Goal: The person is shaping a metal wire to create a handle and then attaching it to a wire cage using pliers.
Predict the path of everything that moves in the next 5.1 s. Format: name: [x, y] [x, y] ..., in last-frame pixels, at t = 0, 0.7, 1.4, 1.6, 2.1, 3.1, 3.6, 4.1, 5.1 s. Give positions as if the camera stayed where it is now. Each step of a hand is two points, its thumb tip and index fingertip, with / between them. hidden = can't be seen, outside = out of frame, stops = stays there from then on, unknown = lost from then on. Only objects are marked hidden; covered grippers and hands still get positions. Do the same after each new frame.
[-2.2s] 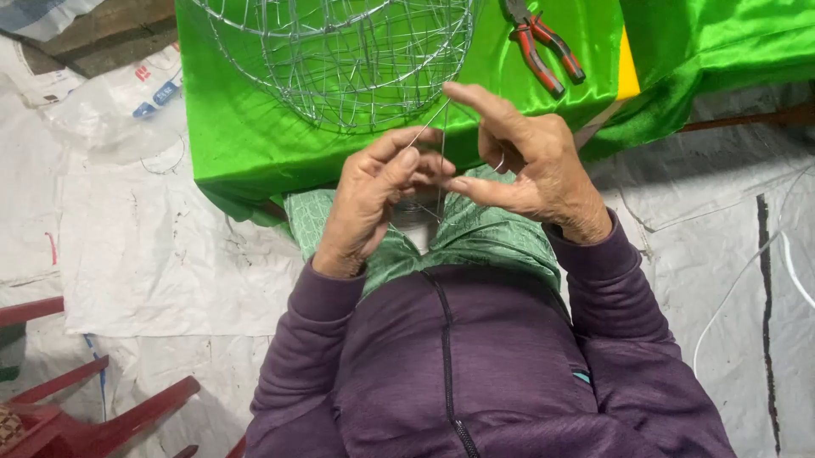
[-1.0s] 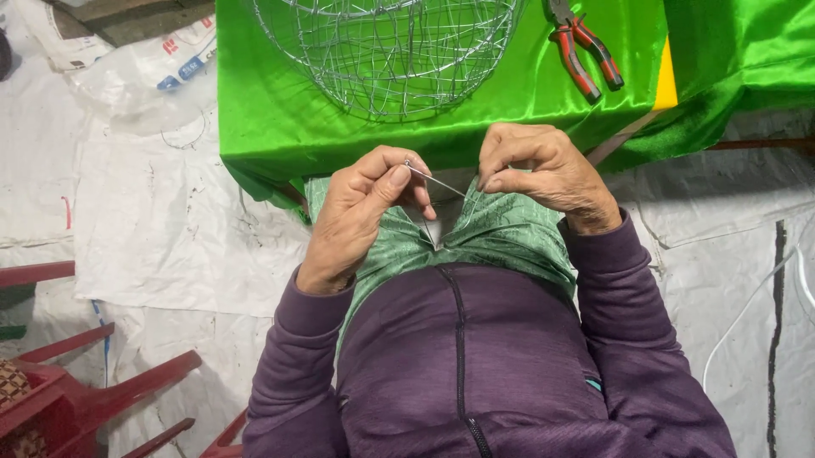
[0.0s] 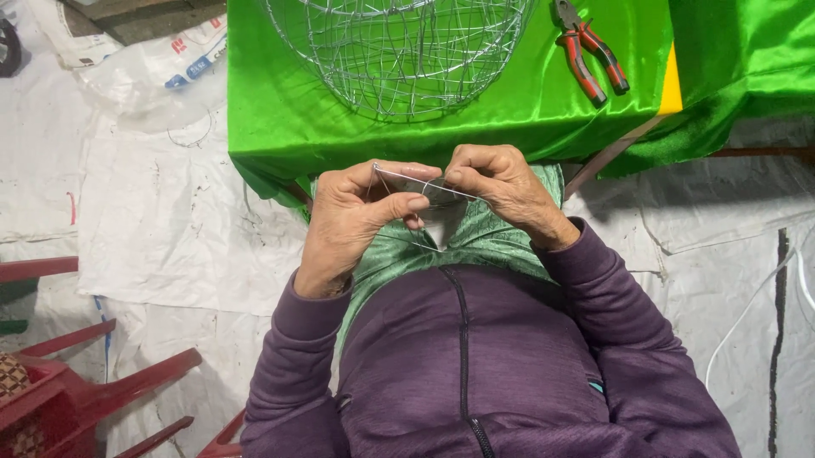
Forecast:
bent silver wire handle: [427, 197] [426, 206] [459, 166] [498, 124] [487, 124] [554, 58] [581, 64] [595, 86] [596, 106]
red and black pliers: [585, 50] [585, 50] [585, 50] [585, 50] [585, 50] [565, 57] [683, 65] [711, 126] [681, 160]
left hand: [426, 203]/[422, 174] [427, 204]/[422, 176] [470, 173]/[457, 127] [475, 156]/[429, 52] [504, 145]/[510, 107] [546, 79]/[558, 51] [570, 87]/[576, 52] [582, 110]/[593, 76] [603, 138]/[612, 101]
right hand: [447, 174]/[453, 192] [433, 200]/[439, 212] [485, 168]/[474, 145] [541, 125]/[533, 100] [535, 118]/[521, 98] [558, 84]/[583, 41] [675, 75]/[681, 52] [722, 177]/[714, 163] [668, 208]/[697, 179]

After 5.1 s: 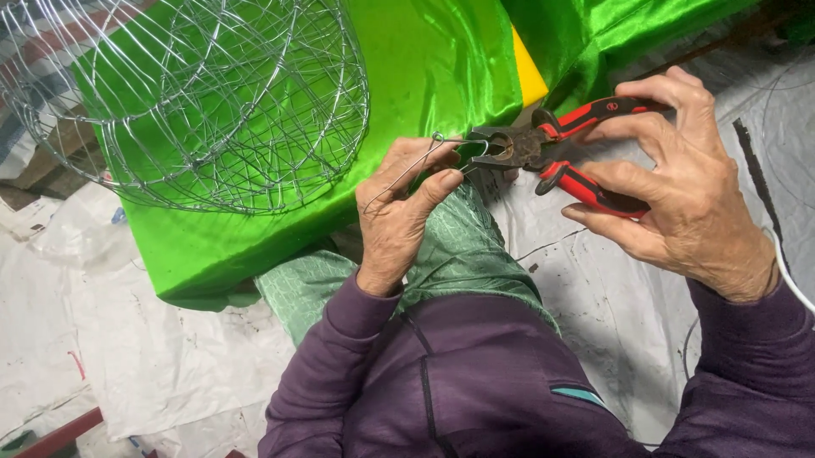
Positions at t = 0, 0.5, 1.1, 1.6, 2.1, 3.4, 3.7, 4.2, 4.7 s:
bent silver wire handle: [439, 155] [432, 162] [434, 184] [432, 195] [435, 201] [407, 178] [338, 158] [307, 168] [316, 214]
red and black pliers: [567, 153] [560, 156] [555, 174] [552, 179] [551, 182] [537, 163] [470, 18] [430, 47] [430, 47]
left hand: [461, 182]/[452, 145] [453, 188]/[446, 154] [451, 198]/[445, 177] [452, 204]/[443, 184] [450, 207]/[442, 187] [417, 194]/[410, 183] [331, 177]/[325, 152] [303, 182]/[308, 166] [259, 261]/[154, 230]
right hand: [567, 215]/[580, 179] [570, 208]/[576, 184] [565, 200]/[584, 187] [569, 193]/[588, 187] [565, 185]/[591, 185] [537, 182]/[569, 175] [469, 58]/[486, 44] [390, 161]/[372, 135] [362, 194]/[375, 218]

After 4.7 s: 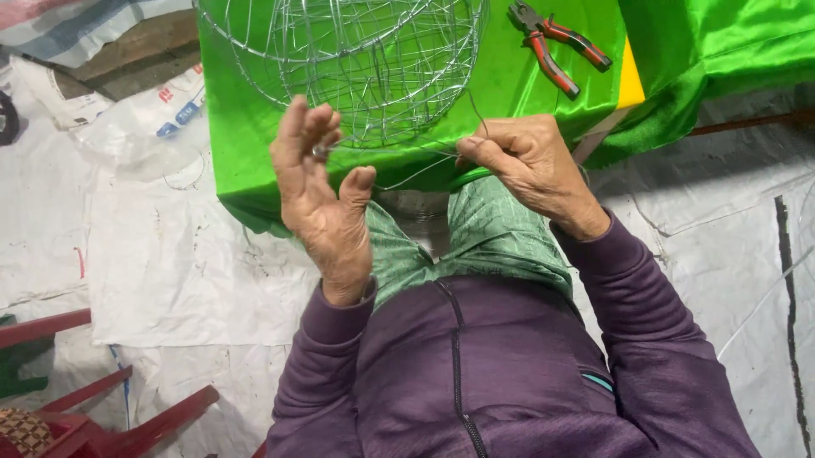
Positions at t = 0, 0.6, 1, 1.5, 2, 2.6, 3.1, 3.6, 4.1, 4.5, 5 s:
bent silver wire handle: [414, 150] [386, 171] [379, 161] [384, 164] [385, 169] [415, 160] [418, 155] [411, 155] [414, 159] [410, 161] [407, 164]
left hand: [377, 160]/[294, 102] [342, 164]/[326, 144] [325, 153]/[316, 130] [328, 159]/[325, 138] [341, 161]/[348, 149] [375, 169]/[366, 147] [362, 165]/[377, 146] [362, 166]/[377, 147] [360, 171]/[378, 152] [358, 176]/[373, 153] [355, 178]/[368, 153]
right hand: [465, 143]/[465, 171] [449, 174]/[435, 165] [454, 160]/[440, 154] [453, 150]/[454, 151] [473, 136]/[435, 130] [475, 134]/[469, 133] [469, 138]/[476, 144] [473, 128]/[469, 125] [468, 126]/[451, 122] [464, 132]/[445, 118] [455, 132]/[455, 132]

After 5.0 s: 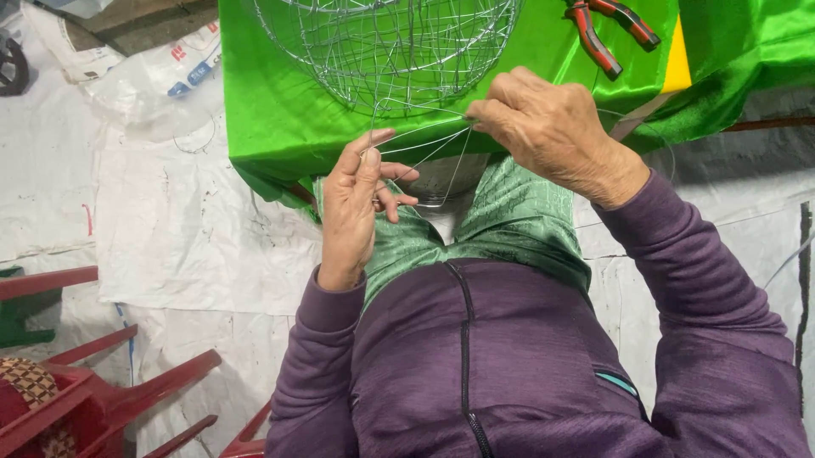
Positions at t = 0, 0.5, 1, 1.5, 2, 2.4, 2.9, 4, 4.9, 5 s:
bent silver wire handle: [427, 142] [450, 137] [551, 72] [432, 170] [413, 212] [416, 210] [411, 211] [408, 206] [410, 196] [410, 183]
left hand: [372, 153]/[387, 128] [397, 154]/[415, 131] [470, 113]/[500, 67] [405, 192]/[413, 155] [397, 188]/[407, 183] [404, 189]/[411, 184] [402, 190]/[408, 185] [410, 199]/[407, 185] [412, 195]/[410, 176] [408, 185]/[408, 166]
right hand: [480, 112]/[479, 112] [501, 118]/[479, 99] outside/[629, 3] [450, 137]/[444, 134] [412, 202]/[407, 180] [422, 191]/[421, 181] [415, 192]/[416, 186] [416, 178]/[413, 155] [418, 166]/[418, 162] [423, 157]/[422, 148]

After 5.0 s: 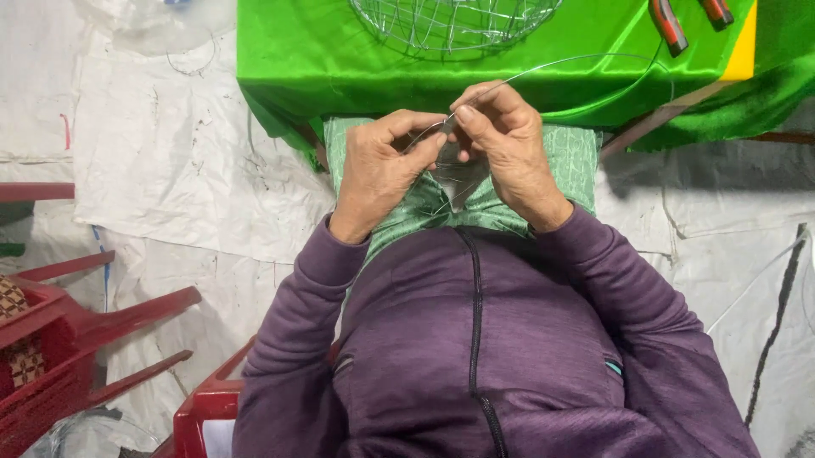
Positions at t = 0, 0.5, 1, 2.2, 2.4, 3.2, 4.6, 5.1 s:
bent silver wire handle: [443, 142] outside outside outside outside outside outside outside
left hand: [441, 143]/[445, 122] outside outside outside outside outside outside outside
right hand: [462, 114]/[462, 105] outside outside outside outside outside outside outside

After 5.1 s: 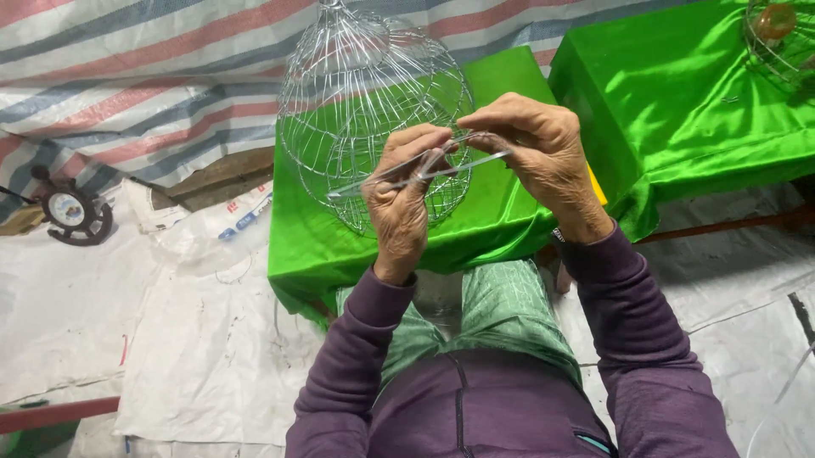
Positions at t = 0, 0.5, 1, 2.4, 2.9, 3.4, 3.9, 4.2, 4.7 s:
bent silver wire handle: [427, 163] [405, 115] [403, 139] [382, 139] [386, 148] [398, 151] [396, 148] [388, 152] [386, 153]
left hand: [439, 151]/[444, 130] [423, 155]/[425, 143] [438, 178]/[431, 159] [421, 171]/[417, 158] [424, 180]/[417, 167] [426, 182]/[407, 160] [368, 172]/[356, 153] [343, 161]/[339, 155] [336, 160]/[336, 157]
right hand: [468, 139]/[464, 123] [474, 151]/[464, 102] [447, 127]/[452, 109] [441, 145]/[438, 136] [446, 138]/[429, 123] [441, 145]/[438, 142] [435, 152]/[436, 151] [444, 145]/[432, 145] [437, 156]/[439, 152]

